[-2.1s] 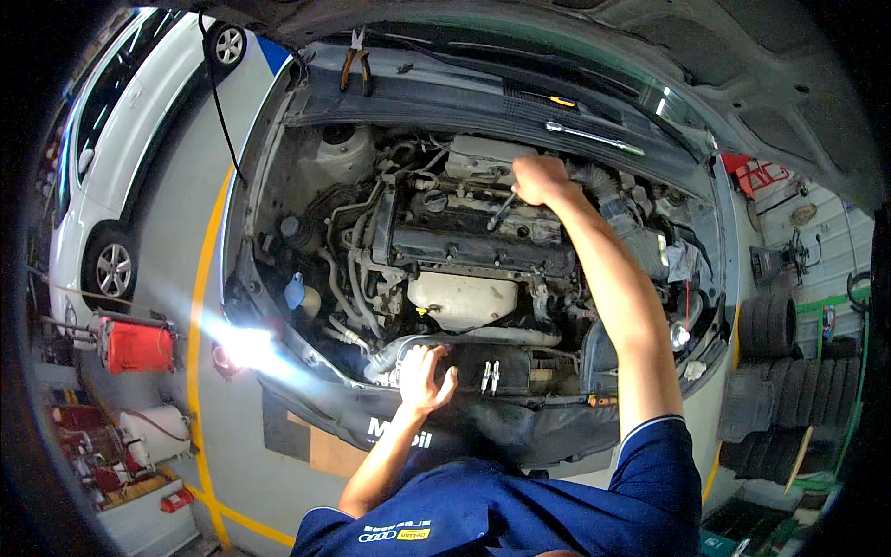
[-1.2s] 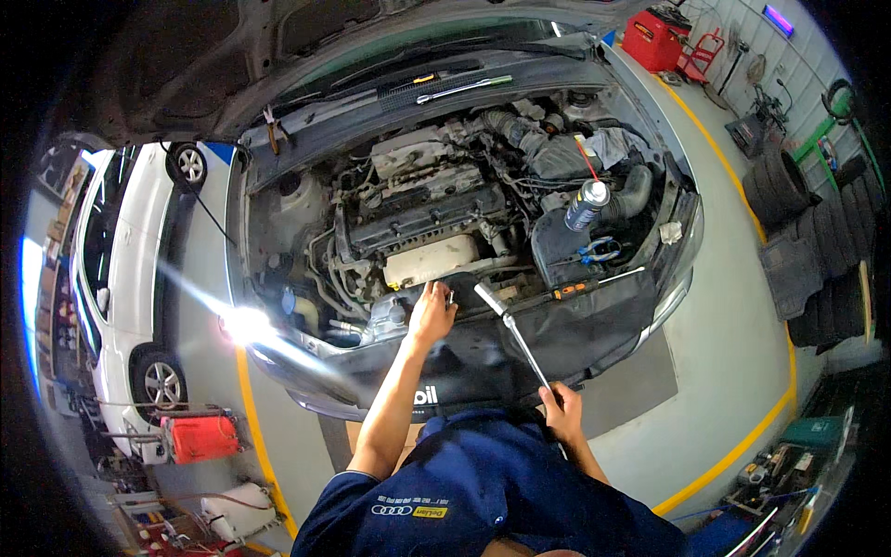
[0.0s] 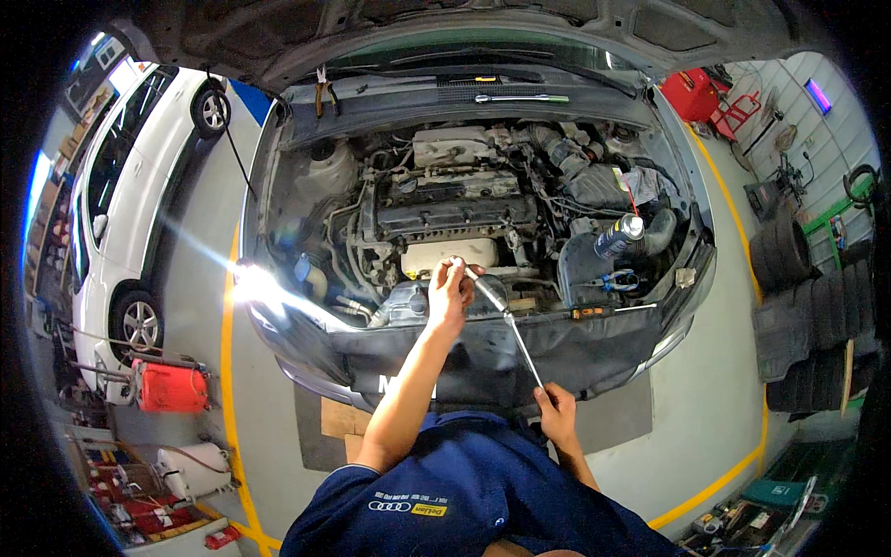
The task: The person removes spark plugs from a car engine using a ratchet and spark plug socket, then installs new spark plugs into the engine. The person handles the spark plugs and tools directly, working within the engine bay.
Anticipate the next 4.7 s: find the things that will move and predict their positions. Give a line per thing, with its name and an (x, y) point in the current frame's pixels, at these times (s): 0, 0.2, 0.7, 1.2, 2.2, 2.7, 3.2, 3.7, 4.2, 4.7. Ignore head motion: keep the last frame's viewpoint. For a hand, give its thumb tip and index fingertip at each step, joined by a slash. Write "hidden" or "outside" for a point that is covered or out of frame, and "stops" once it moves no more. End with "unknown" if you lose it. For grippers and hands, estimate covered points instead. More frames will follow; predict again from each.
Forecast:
long chrome extension bar with spark plug socket: (518, 338) (509, 335) (471, 283) (457, 192) (428, 184) stops
spark plug with white insulator: (461, 266) (459, 267) (413, 231) (417, 185) hidden hidden hidden hidden hidden hidden
left hand: (459, 261)/(463, 267) (460, 262)/(462, 270) (403, 247)/(418, 251) (408, 291)/(404, 286) (415, 301)/(408, 292) stops
right hand: (537, 390)/(537, 397) (530, 382)/(534, 393) (496, 324)/(497, 335) (478, 204)/(490, 212) (431, 169)/(433, 168) stops

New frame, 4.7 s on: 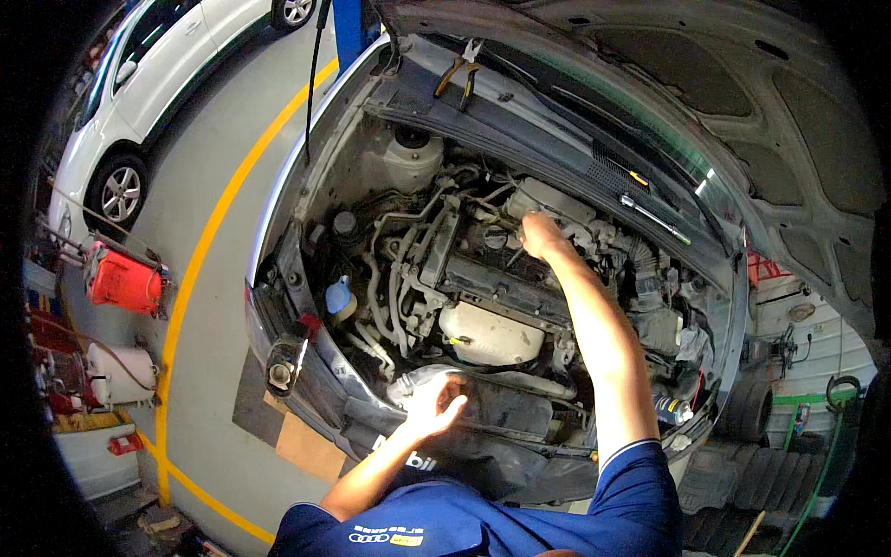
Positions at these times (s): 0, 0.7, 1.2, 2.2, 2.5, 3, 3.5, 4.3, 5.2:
long chrome extension bar with spark plug socket: (515, 256) (517, 258) (517, 258) (596, 296) (517, 432) (537, 445) (535, 434) (514, 385) (514, 384)
spark plug with white insulator: hidden hidden hidden (429, 364) (455, 367) (495, 416) (506, 391) (459, 339) (455, 322)
left hand: (465, 399)/(461, 382) (465, 399)/(460, 383) (464, 398)/(459, 384) (415, 340)/(416, 351) (438, 348)/(433, 349) (486, 395)/(483, 388) (496, 370)/(511, 369) (459, 320)/(472, 319) (442, 319)/(457, 316)
right hand: (527, 238)/(531, 239) (534, 243)/(534, 242) (533, 242)/(536, 241) (636, 346)/(632, 354) (560, 477)/(551, 487) (568, 495)/(557, 497) (562, 485)/(554, 485) (548, 443)/(534, 448) (549, 430)/(536, 435)

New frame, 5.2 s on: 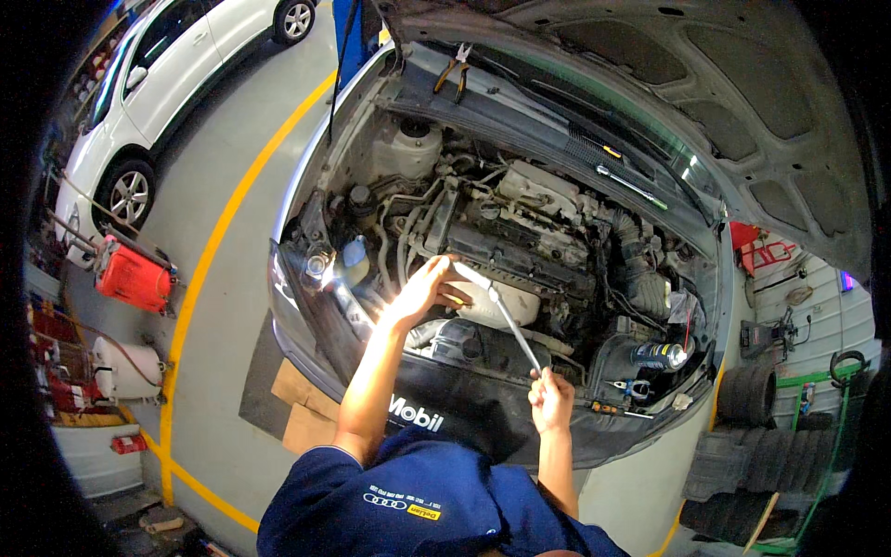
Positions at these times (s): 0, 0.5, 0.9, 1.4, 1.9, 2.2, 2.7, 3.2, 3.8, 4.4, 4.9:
long chrome extension bar with spark plug socket: (512, 326) (517, 235) (506, 210) hidden hidden hidden (487, 206) (486, 208) (501, 180) (495, 203) (495, 213)
spark plug with white insulator: (457, 266) (480, 218) (479, 217) hidden hidden hidden hidden hidden hidden hidden hidden
left hand: (446, 259)/(458, 263) (449, 335)/(441, 319) (453, 340)/(446, 322) (449, 346)/(444, 328) (443, 347)/(439, 328) (446, 346)/(439, 330) (440, 348)/(440, 327) (446, 350)/(443, 333) (480, 221)/(468, 191) (484, 185)/(468, 181) (478, 196)/(466, 190)
right hand: (548, 369)/(536, 375) (544, 247)/(547, 256) (522, 208)/(536, 215) (480, 194)/(479, 194) (474, 192)/(473, 192) (483, 197)/(482, 196) (482, 199)/(482, 197) (488, 195)/(491, 197) (495, 182)/(502, 197) (528, 353)/(524, 354) (522, 352)/(521, 355)

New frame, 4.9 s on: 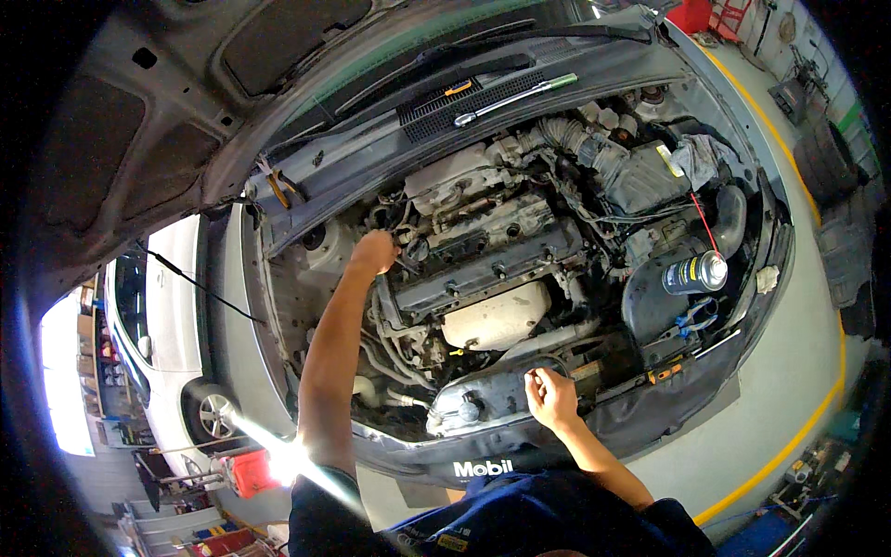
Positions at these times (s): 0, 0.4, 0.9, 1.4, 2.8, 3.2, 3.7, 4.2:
chrome ratchet torque wrench with green grip: (517, 97) (517, 97) (517, 97) (517, 97) (508, 412) (545, 520) (546, 539) (543, 536)
left hand: (396, 252)/(383, 254) (395, 258)/(392, 253) (401, 252)/(393, 252) (395, 272)/(387, 268) (476, 513)/(508, 475) outside outside outside
right hand: (528, 377)/(531, 378) (527, 378)/(531, 379) (526, 378)/(531, 381) (495, 182)/(501, 180) (452, 462)/(404, 385) unknown

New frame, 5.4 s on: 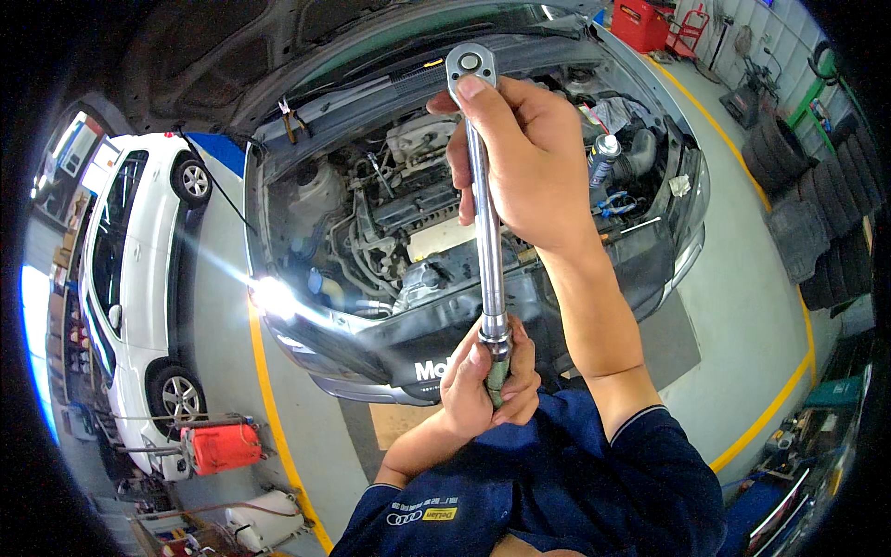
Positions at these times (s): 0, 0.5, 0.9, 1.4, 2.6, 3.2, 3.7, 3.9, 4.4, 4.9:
chrome ratchet torque wrench with green grip: (487, 234) (489, 228) (481, 232) (471, 234) (475, 217) (471, 214) (470, 218) (472, 223) (478, 230) (474, 214)
left hand: (467, 344)/(521, 334) (459, 318)/(503, 356) (457, 316)/(481, 356) (466, 344)/(460, 387) (442, 285)/(491, 301) (438, 269)/(487, 285) (454, 277)/(481, 286) (456, 282)/(481, 288) (460, 291)/(488, 297) (467, 278)/(472, 276)
right hand: (465, 80)/(440, 123) (485, 66)/(450, 107) (482, 71)/(447, 111) (473, 76)/(423, 119) (474, 100)/(447, 122) (466, 105)/(444, 127) (460, 116)/(441, 137) (462, 120)/(441, 140) (472, 122)/(444, 141) (458, 128)/(440, 147)

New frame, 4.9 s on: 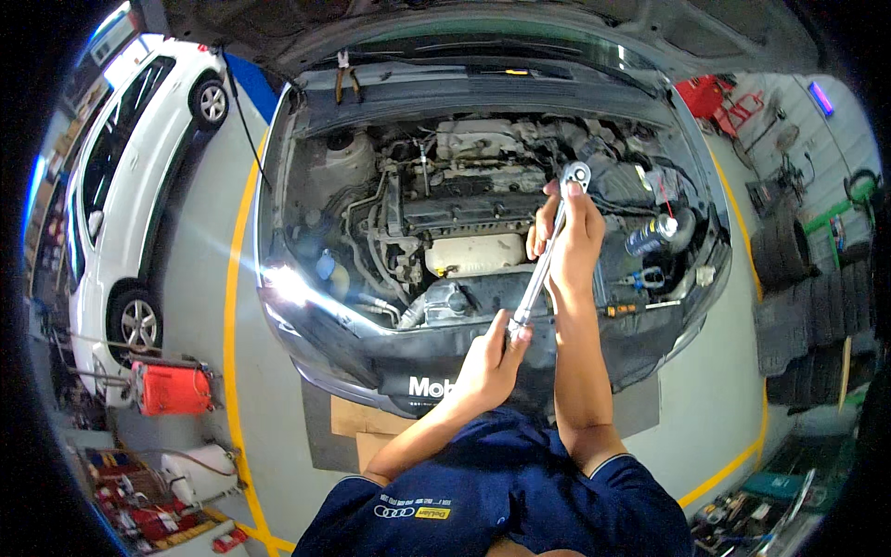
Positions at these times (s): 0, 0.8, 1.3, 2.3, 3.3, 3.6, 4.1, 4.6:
chrome ratchet torque wrench with green grip: (542, 265) (466, 167) (471, 166) (467, 160) (459, 191) (472, 141) (469, 168) (476, 172)
left hand: (522, 333)/(522, 328) (453, 219)/(450, 217) (426, 189)/(421, 190) (433, 142)/(430, 154) (433, 142)/(434, 149) (428, 146)/(429, 157) (417, 143)/(422, 156) (433, 135)/(431, 150)
right hand: (577, 185)/(545, 192) (432, 131)/(435, 146) (428, 147)/(442, 160) (496, 170)/(502, 153) (479, 223)/(488, 216) (504, 131)/(501, 126) (510, 182)/(505, 176) (497, 188)/(511, 194)

